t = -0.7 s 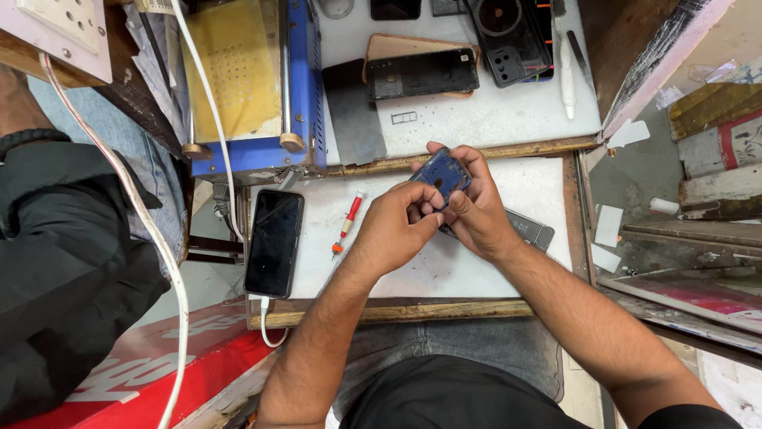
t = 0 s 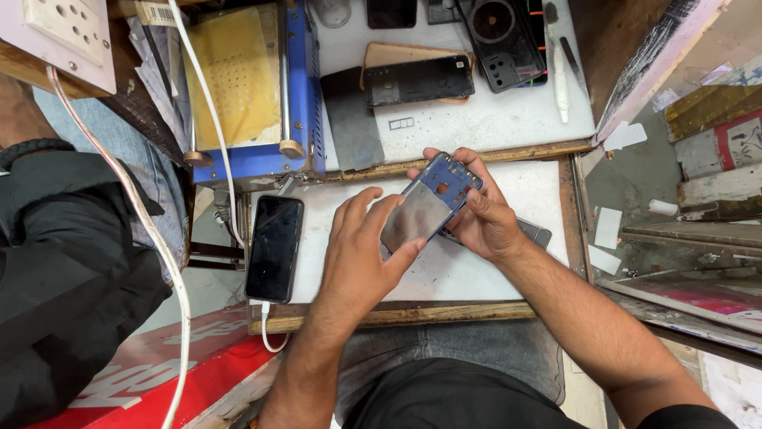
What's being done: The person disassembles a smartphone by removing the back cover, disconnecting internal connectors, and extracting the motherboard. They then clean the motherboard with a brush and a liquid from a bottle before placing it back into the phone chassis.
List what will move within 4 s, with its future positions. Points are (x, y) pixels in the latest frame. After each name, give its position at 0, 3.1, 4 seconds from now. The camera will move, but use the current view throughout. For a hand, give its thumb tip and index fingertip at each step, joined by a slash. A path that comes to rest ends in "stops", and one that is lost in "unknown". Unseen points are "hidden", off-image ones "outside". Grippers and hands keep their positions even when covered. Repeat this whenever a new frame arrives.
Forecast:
blue phone mid-frame with silver plate: (429, 205) (413, 135) (413, 135)
left hand: (421, 245)/(396, 198) (332, 236)/(330, 213) (401, 272)/(384, 232)
right hand: (470, 193)/(455, 155) outside (417, 246)/(411, 237)

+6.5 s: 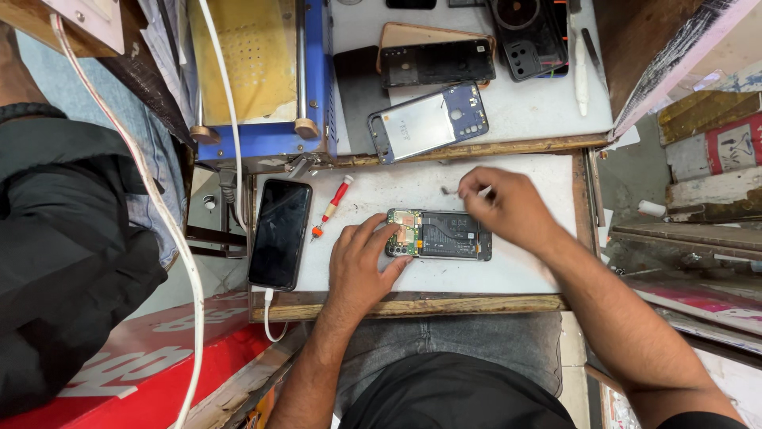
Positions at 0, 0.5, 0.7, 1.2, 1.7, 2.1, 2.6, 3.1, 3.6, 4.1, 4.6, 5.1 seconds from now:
phone chassis with battery and motherboard: (438, 235) (438, 235) (438, 235) (438, 235) (438, 235) (435, 234) (427, 225) (424, 218) (456, 202) (480, 201) (485, 189) (479, 190)
silver-backed display panel with flex cable: hidden hidden hidden hidden hidden hidden (381, 232) (382, 188) (386, 221) (386, 230) (417, 235) (350, 246)
small fingerprint sensor with flex cable: (450, 191) (487, 108) (484, 114) stops
left hand: (409, 262)/(395, 225) (408, 261)/(395, 225) (408, 261)/(394, 226) (408, 261)/(394, 226) (407, 260)/(393, 225) (407, 263)/(395, 227) (392, 247)/(369, 210) (389, 226)/(377, 201) (346, 232)/(343, 217) (347, 237)/(325, 209) (440, 263)/(419, 200) (370, 245)/(323, 193)
right hand: (466, 197)/(462, 195) (522, 115)/(509, 103) (471, 186)/(463, 175) (422, 224)/(418, 216) (422, 218)/(416, 208) (456, 252)/(442, 213) (441, 259)/(454, 223) (428, 253)/(452, 220) (455, 246)/(498, 199) (489, 240)/(502, 178) (510, 212)/(487, 170) (494, 221)/(498, 176)

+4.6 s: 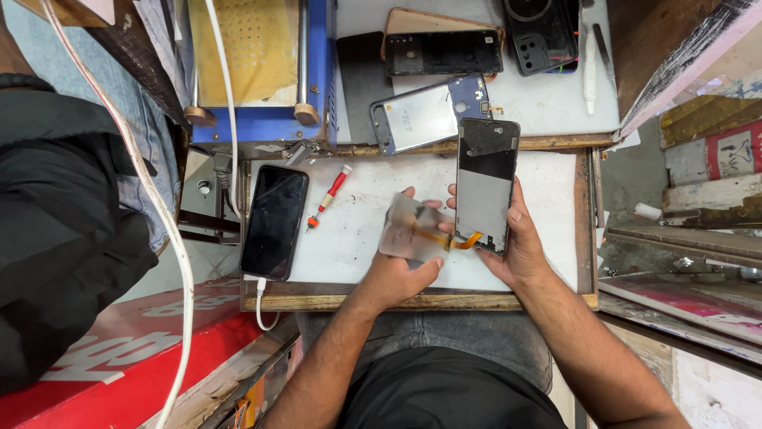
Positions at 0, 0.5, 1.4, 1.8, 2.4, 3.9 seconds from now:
phone chassis with battery and motherboard: (486, 185) (479, 187) (456, 214) (461, 217) (460, 222) (455, 219)
silver-backed display panel with flex cable: (414, 229) (347, 237) (341, 225) (347, 229) (379, 232) (392, 224)
black loudspeaker cover piece: hidden hidden (450, 269) (453, 277) (444, 275) (435, 262)
left hand: (436, 259)/(418, 194) (366, 238)/(321, 182) (347, 229)/(348, 197) (358, 235)/(358, 201) (382, 221)/(364, 179) (306, 169)/(282, 161)
right hand: (510, 209)/(488, 166) (494, 218)/(499, 172) (466, 228)/(458, 195) (476, 232)/(469, 199) (475, 236)/(472, 210) (450, 263)/(451, 246)

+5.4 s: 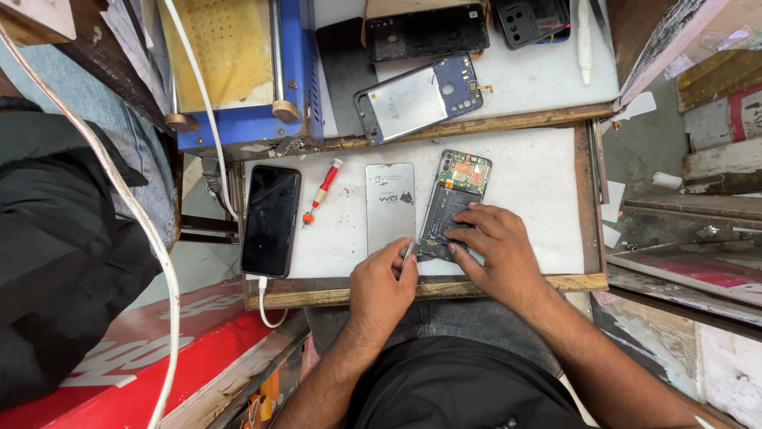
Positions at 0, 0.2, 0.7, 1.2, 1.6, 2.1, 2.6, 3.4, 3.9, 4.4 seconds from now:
small metal blade: (408, 250) (415, 250) (415, 251) (425, 247) (403, 252) (415, 253) (414, 254) (417, 250) (406, 247) (416, 249)
left hand: (413, 259)/(409, 239) (416, 259)/(411, 240) (415, 258)/(414, 242) (417, 261)/(417, 245) (406, 258)/(406, 243) (414, 260)/(410, 248) (412, 264)/(409, 252) (415, 267)/(417, 252) (406, 255)/(405, 247) (414, 259)/(413, 253)

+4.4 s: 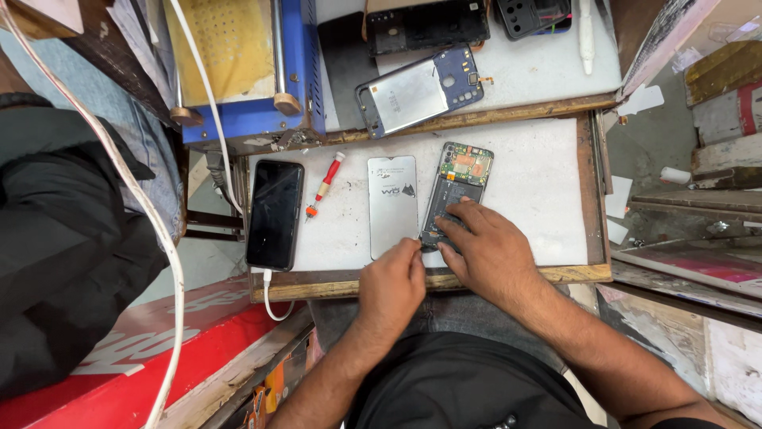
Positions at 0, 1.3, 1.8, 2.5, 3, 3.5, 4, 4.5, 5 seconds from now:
small metal blade: (419, 243) (433, 255) (430, 253) (414, 242) (413, 237) (417, 243) (414, 236) (410, 228) (430, 231)
left hand: (417, 253)/(416, 247) (423, 263)/(422, 256) (417, 263)/(419, 255) (409, 252)/(407, 243) (413, 245)/(410, 241) (416, 248)/(414, 240) (413, 245)/(417, 238) (412, 236)/(411, 223) (417, 241)/(431, 227)
right hand: (442, 247)/(442, 220) (467, 242)/(455, 223) (449, 252)/(452, 231) (461, 251)/(456, 231) (455, 252)/(455, 232) (449, 256)/(453, 237) (447, 255)/(452, 235) (451, 255)/(451, 232) (461, 247)/(456, 226)

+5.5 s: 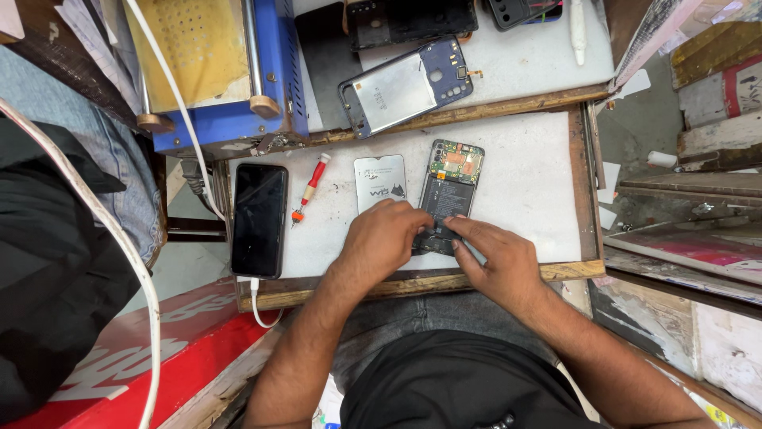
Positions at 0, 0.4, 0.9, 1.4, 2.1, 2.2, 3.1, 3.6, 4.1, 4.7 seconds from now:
phone chassis with battery and motherboard: (449, 197) (449, 197) (449, 197) (449, 197) (449, 197) (449, 197) (451, 195) (444, 197) (443, 214) (443, 219)
silver-backed display panel with flex cable: (381, 198) (381, 198) (381, 198) (381, 198) (381, 198) (381, 198) (381, 198) (370, 214) (371, 212) (369, 208)
small metal blade: (427, 228) (426, 230) (425, 234) (364, 213) (340, 229) stops
black loudspeaker cover piece: (437, 244) (437, 244) (434, 245) (472, 226) (434, 79) stops
left hand: (417, 228)/(427, 225) (422, 224)/(426, 225) (424, 225)/(426, 224) (355, 211)/(354, 201) (347, 227)/(341, 217) (347, 228)/(341, 217) (418, 258)/(410, 254) (400, 258)/(392, 245) (400, 249)/(391, 234) (393, 253)/(392, 237)
right hand: (455, 243)/(449, 222) (442, 256)/(444, 234) (440, 255)/(443, 237) (471, 234)/(468, 225) (450, 87)/(448, 64) (455, 80)/(453, 55) (463, 244)/(397, 239) (452, 256)/(416, 235) (452, 270)/(423, 240) (452, 273)/(429, 235)

